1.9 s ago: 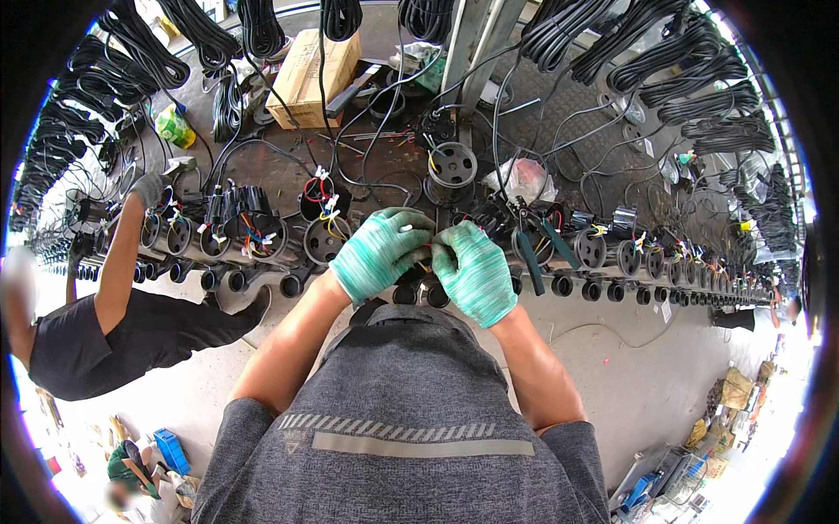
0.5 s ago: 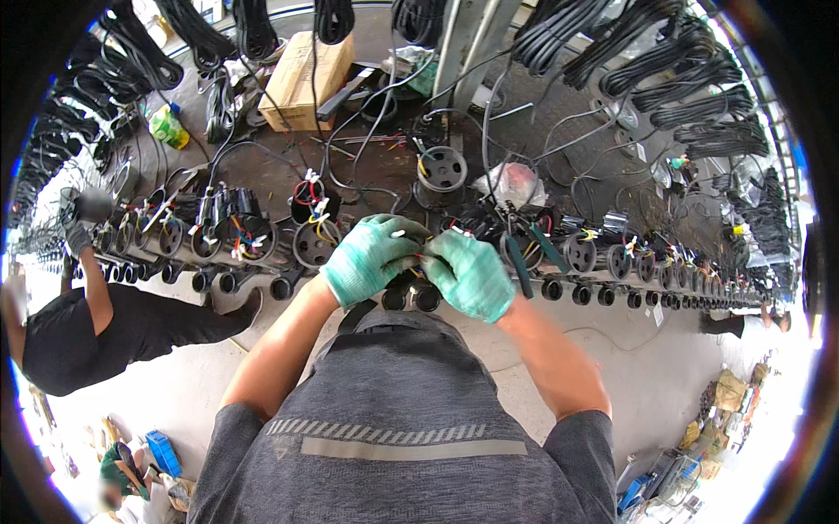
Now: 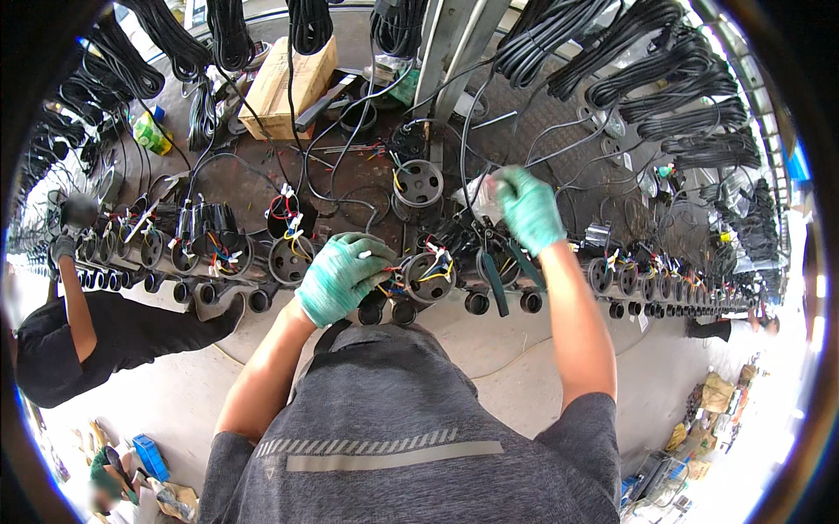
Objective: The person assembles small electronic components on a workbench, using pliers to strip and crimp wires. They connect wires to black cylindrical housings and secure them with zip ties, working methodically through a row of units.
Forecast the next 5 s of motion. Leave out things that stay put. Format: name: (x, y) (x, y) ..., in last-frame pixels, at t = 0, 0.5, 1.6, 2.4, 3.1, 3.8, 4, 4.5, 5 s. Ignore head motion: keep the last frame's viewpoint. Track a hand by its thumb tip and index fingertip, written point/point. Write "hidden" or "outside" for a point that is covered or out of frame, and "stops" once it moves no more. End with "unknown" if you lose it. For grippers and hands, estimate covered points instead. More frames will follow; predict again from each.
green-handled crimping pliers: (499, 262) (499, 262) (499, 262) (499, 262) (492, 265) (405, 294) (403, 295) (398, 291) (481, 261)
black cylindrical housing with colored wires: (384, 280) (388, 275) (385, 281) (386, 286) (380, 288) (375, 290) (375, 290) (373, 288) (364, 276)
small white crimp cap: hidden hidden (443, 252) (416, 261) (397, 267) (393, 266) (393, 266) (392, 261) (371, 232)
left hand: (384, 279)/(390, 265) (389, 280)/(393, 266) (387, 278)/(390, 264) (388, 276)/(391, 262) (383, 278)/(389, 266) (379, 278)/(387, 262) (379, 279)/(388, 264) (378, 276)/(387, 262) (363, 248)/(372, 233)
right hand: (497, 185)/(491, 179) (498, 198)/(496, 196) (442, 253)/(436, 242) (396, 264)/(400, 263) (491, 295)/(515, 238) (422, 319)/(423, 265) (418, 322)/(418, 267) (414, 316)/(413, 264) (481, 282)/(493, 223)

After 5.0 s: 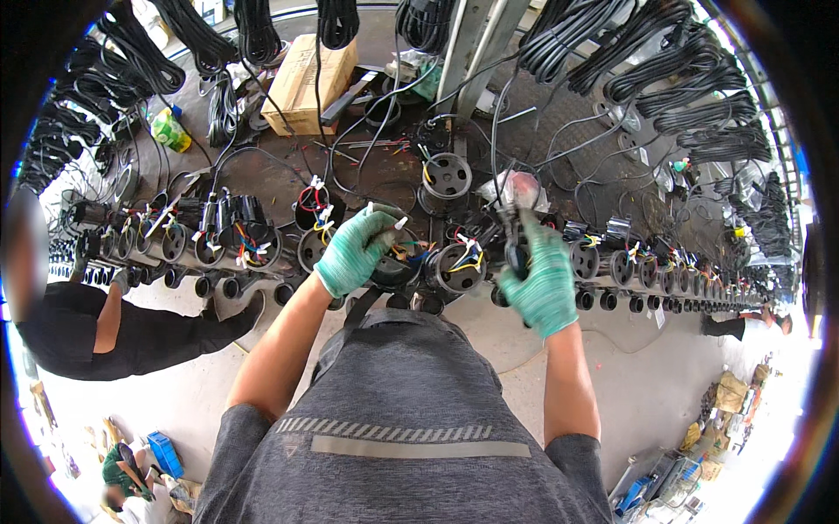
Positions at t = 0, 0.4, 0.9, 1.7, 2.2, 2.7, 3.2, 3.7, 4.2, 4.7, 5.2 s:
black cylindrical housing with colored wires: (395, 266) (395, 271) (387, 272) (379, 273) (389, 268) (387, 266) (376, 251) (384, 217) (371, 200) (350, 193) (367, 222)
left hand: (394, 239)/(402, 224) (392, 233)/(399, 223) (396, 230)/(404, 218) (388, 251)/(402, 243) (391, 280)/(398, 260) (378, 267)/(386, 262) (376, 239)/(371, 236) (370, 203)/(378, 192) (374, 200)/(377, 170) (379, 219)/(383, 208) (374, 236)/(380, 226)
right hand: (509, 271)/(520, 212) (475, 263)/(475, 236) (409, 258)/(410, 239) (426, 248)/(422, 236) (418, 270)/(417, 248) (412, 267)/(413, 247) (399, 264)/(397, 240) (422, 241)/(425, 231) (401, 189)/(400, 183) (402, 196)/(405, 193) (428, 262)/(415, 253)

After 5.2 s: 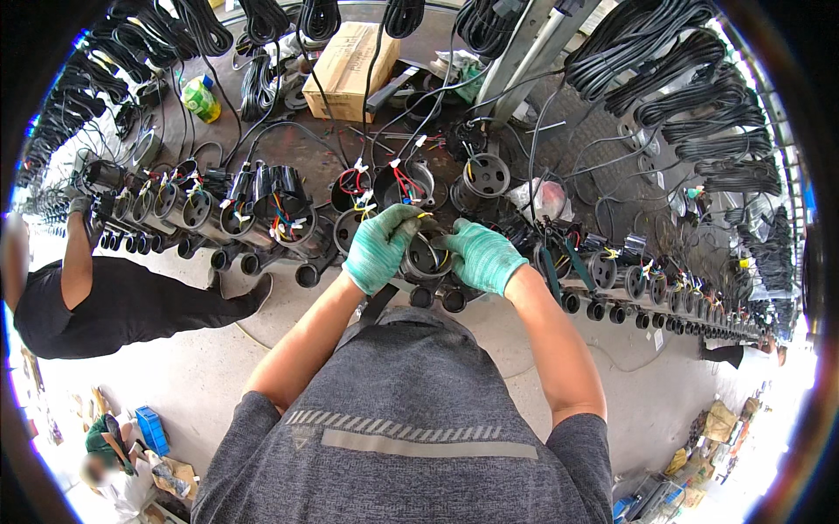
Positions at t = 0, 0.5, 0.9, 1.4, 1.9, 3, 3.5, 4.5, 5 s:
left hand: (415, 224)/(421, 216) (432, 246)/(437, 232) (436, 257)/(440, 246) (436, 263)/(438, 248) (436, 270)/(441, 258) (437, 261)/(445, 250) (434, 260)/(444, 248) (425, 257)/(430, 245) (426, 249)/(429, 240)
right hand: (460, 257)/(448, 247) (464, 269)/(465, 263) (461, 276)/(457, 266) (456, 261)/(456, 253) (450, 265)/(449, 270) (449, 261)/(451, 263) (460, 263)/(452, 250) (538, 205)/(536, 198) (554, 188)/(557, 192)

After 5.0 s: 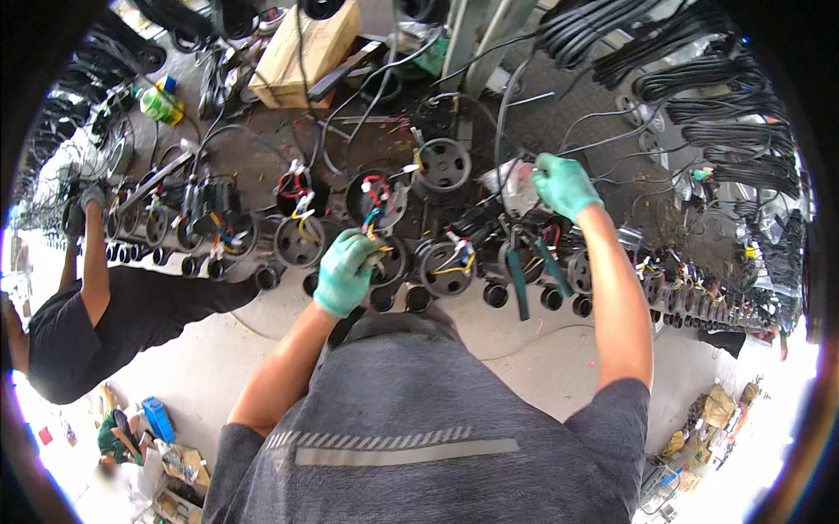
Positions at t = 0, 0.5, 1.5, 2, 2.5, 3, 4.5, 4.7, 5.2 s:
green-handled crimping pliers: (526, 259) (526, 259) (520, 259) (417, 292) (402, 287) (403, 280) (521, 262) stops
small white crimp cap: hidden (421, 256) (395, 248) (394, 249) (398, 248) (400, 245) (392, 250) (383, 251) hidden
left hand: (376, 255)/(379, 245) (385, 257)/(386, 245) (386, 254)/(389, 244) (383, 251)/(388, 242) (384, 252)/(388, 241) (385, 254)/(389, 242) (383, 260)/(390, 247) (382, 260)/(380, 239) (379, 239)/(389, 218)
right hand: (530, 175)/(534, 179) (418, 261)/(416, 251) (507, 276)/(544, 231) (422, 323)/(449, 270) (402, 318)/(430, 262) (401, 310)/(425, 263) (407, 230)/(411, 226) (397, 243)/(402, 239) (383, 249)/(389, 243)

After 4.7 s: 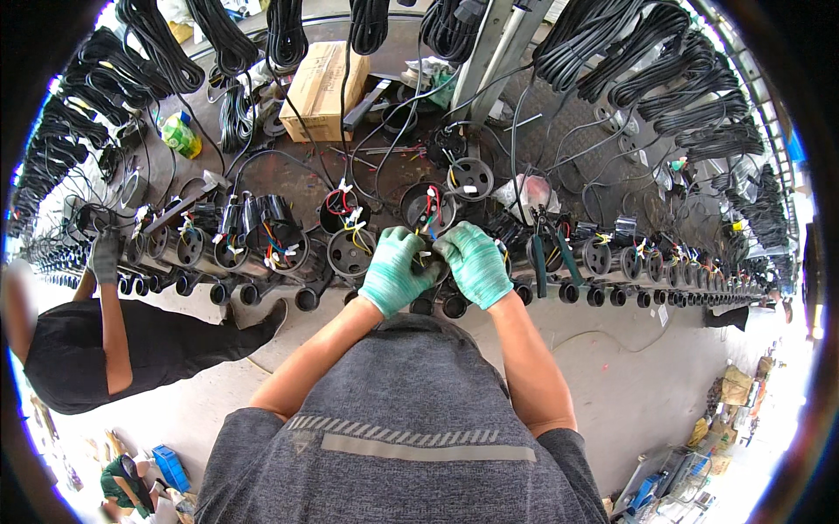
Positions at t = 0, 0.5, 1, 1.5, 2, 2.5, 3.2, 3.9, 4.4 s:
black cylindrical housing with colored wires: (427, 208) (417, 212) (426, 216) (427, 214) (428, 215) (432, 220) (430, 226) (432, 234) (432, 234)
left hand: (424, 264)/(422, 245) (424, 243)/(434, 222) (425, 250)/(427, 238) (423, 255)/(432, 243) (424, 257)/(432, 244) (425, 263)/(433, 249) (424, 274)/(432, 261) (435, 284)/(441, 269) (436, 283)/(437, 269)
right hand: (439, 246)/(442, 242) (432, 248)/(436, 242) (437, 258)/(446, 253) (438, 285)/(446, 277) (444, 281)/(450, 276) (452, 293)/(452, 285) (453, 278)/(452, 268) (450, 274)/(448, 274) (456, 283)/(455, 262)

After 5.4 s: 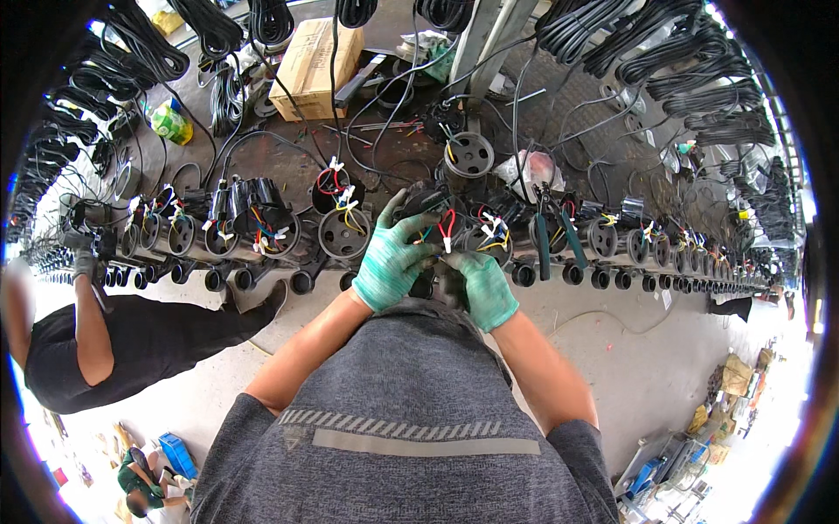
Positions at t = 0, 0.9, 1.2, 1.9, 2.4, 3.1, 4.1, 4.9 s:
green-handled crimping pliers: (551, 228) (551, 228) (551, 228) (551, 228) (551, 228) (551, 228) (456, 287) (433, 280)
right hand: (452, 263)/(449, 260) (523, 207)/(512, 202) (535, 181)/(527, 176) (548, 155)/(541, 144) (455, 261)/(455, 252) (434, 260)/(440, 255) (456, 314)/(472, 265) (429, 301)/(445, 262)

